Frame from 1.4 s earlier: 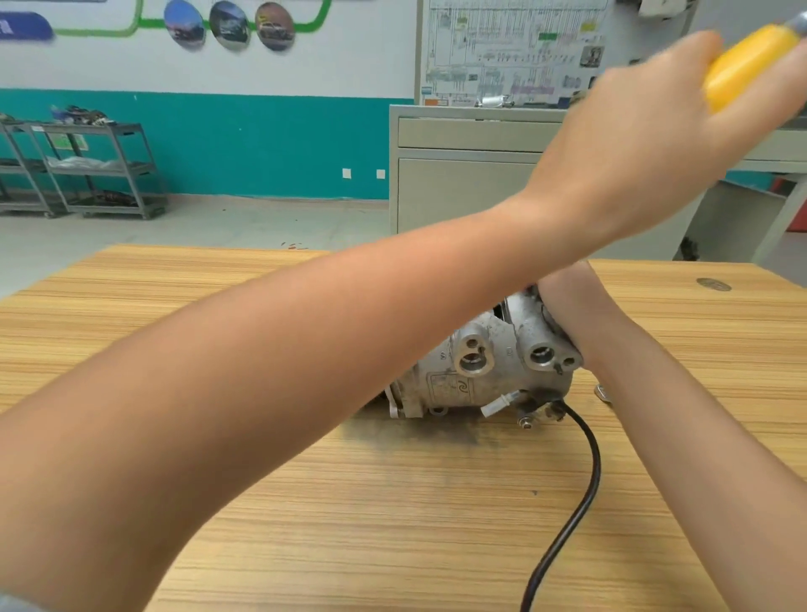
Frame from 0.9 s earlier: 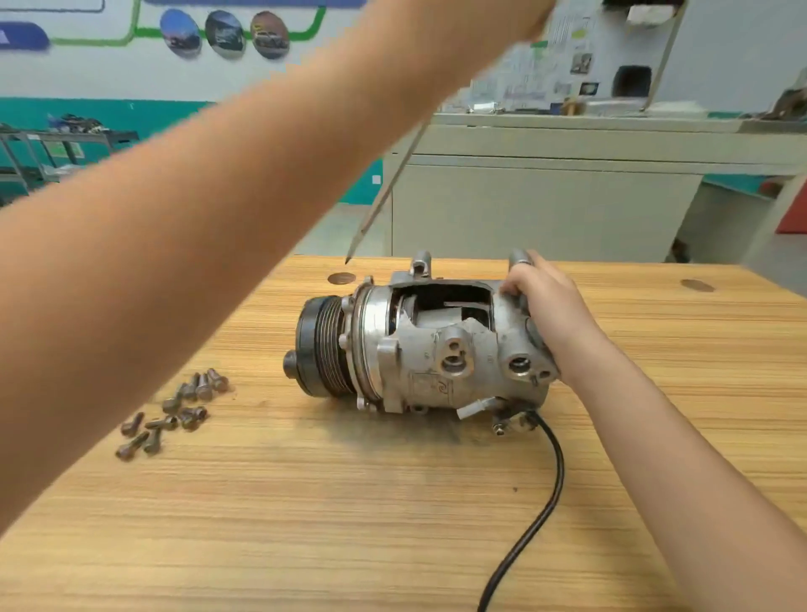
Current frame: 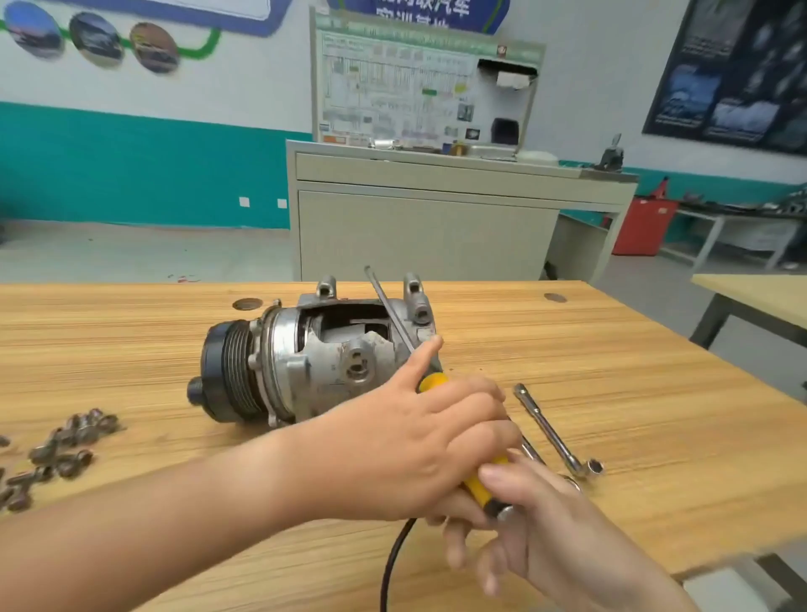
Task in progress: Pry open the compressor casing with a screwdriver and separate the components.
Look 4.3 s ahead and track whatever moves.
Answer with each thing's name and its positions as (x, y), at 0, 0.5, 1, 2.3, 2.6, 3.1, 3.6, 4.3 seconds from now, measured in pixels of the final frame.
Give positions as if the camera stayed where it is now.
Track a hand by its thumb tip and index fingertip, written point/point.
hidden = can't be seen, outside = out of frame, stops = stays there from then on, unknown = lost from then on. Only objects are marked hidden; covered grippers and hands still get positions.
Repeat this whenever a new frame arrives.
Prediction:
silver compressor housing: (359, 353) (359, 353) (359, 353) (352, 335) (326, 326) (321, 325) (325, 318) (326, 304)
black compressor pulley with silver front cover: (242, 371) (242, 371) (242, 371) (255, 387) (245, 393) (252, 394) (254, 389) (267, 383)
yellow-handled screwdriver: (431, 379) (606, 415) (584, 414) stops
left hand: (492, 489)/(499, 423) (311, 482)/(321, 459) (160, 399)/(173, 415) (265, 445)/(208, 340) (240, 400)/(242, 354) (240, 378)/(241, 369) (228, 380)/(266, 365) (254, 343)/(278, 370)
right hand: (471, 506)/(422, 470) (634, 457)/(647, 464) (556, 356)/(594, 355) (385, 272)/(403, 262) (372, 400)/(377, 377) (278, 398)/(254, 404) (259, 385)/(270, 393) (249, 445)/(294, 433)

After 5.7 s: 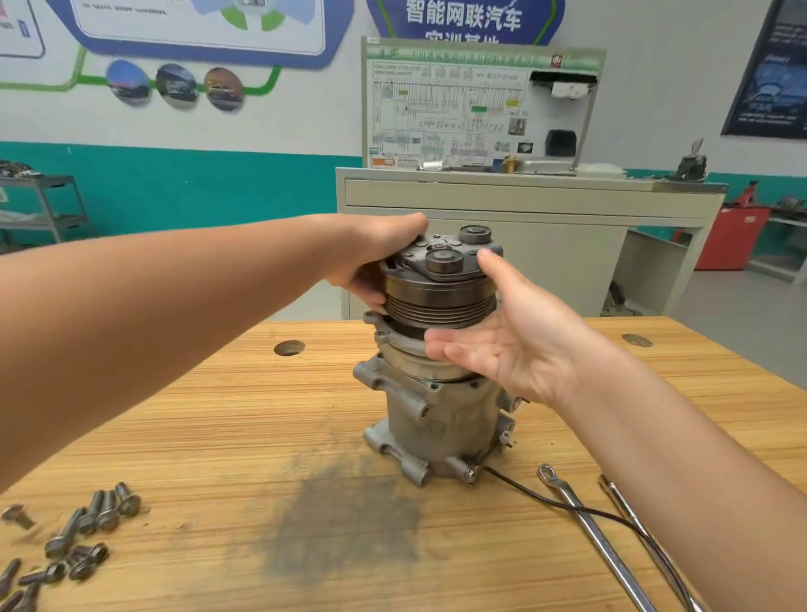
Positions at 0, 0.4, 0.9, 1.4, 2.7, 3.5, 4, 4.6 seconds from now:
silver compressor housing: (439, 419) (449, 420) (444, 421) (446, 417) (391, 482) stops
black compressor pulley with silver front cover: (439, 293) (466, 307) (458, 310) (459, 309) (405, 366) (406, 307) (208, 278) (95, 488)
left hand: (421, 231)/(415, 280) (450, 252)/(439, 297) (441, 260)/(430, 303) (443, 264)/(432, 307) (384, 301)/(370, 277) (419, 309)/(391, 223) (213, 229)/(243, 182) (112, 430)/(159, 398)
right hand: (469, 247)/(446, 290) (492, 270)/(458, 320) (492, 272)/(447, 309) (526, 316)/(483, 333) (451, 453)/(540, 323) (418, 324)/(437, 241) (200, 257)/(282, 182) (45, 456)/(182, 400)

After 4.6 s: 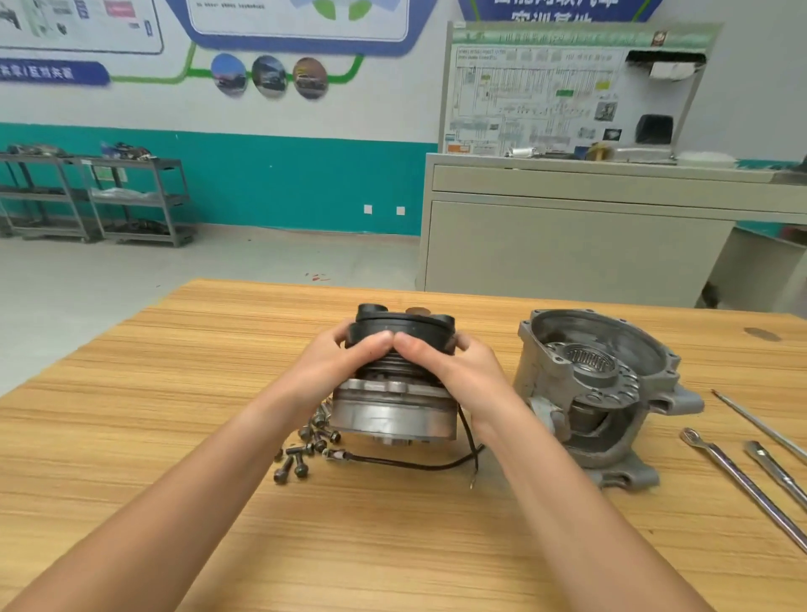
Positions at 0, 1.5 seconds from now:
black compressor pulley with silver front cover: (397, 375) (414, 370)
left hand: (403, 338)/(396, 326) (397, 286)/(401, 302)
right hand: (394, 342)/(412, 330) (419, 272)/(424, 293)

